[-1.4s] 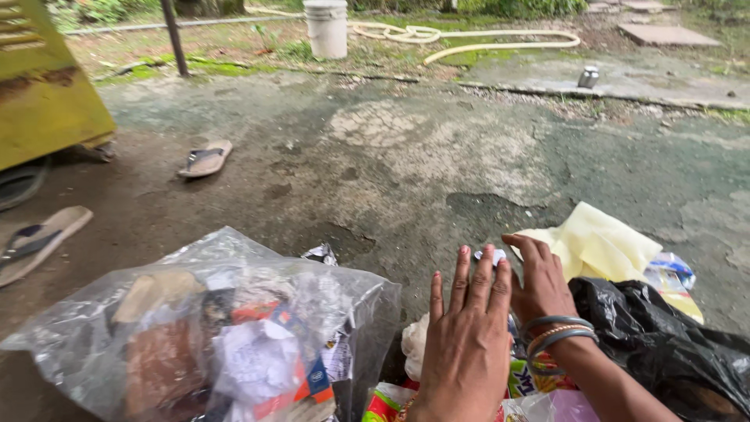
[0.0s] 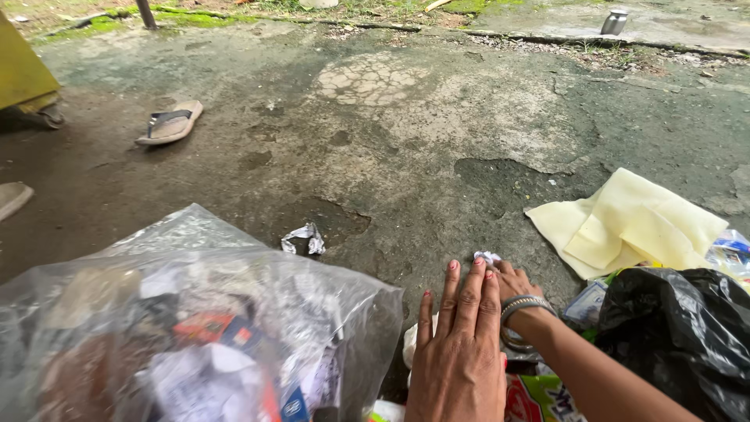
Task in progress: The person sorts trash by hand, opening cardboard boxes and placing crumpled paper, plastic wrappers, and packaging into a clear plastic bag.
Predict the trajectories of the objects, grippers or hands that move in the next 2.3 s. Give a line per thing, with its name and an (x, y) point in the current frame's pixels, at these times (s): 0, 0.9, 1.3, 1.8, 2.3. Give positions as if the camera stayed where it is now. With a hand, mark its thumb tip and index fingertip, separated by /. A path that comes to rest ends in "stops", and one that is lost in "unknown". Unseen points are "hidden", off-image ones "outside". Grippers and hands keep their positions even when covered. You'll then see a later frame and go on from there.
left hand: (507, 347)/(486, 272) outside/(518, 392) outside/(471, 412) outside/(438, 402) outside/(404, 386)
right hand: (473, 291)/(485, 265) (510, 395)/(520, 357) outside/(480, 410) (397, 403)/(392, 361) (376, 371)/(367, 330)

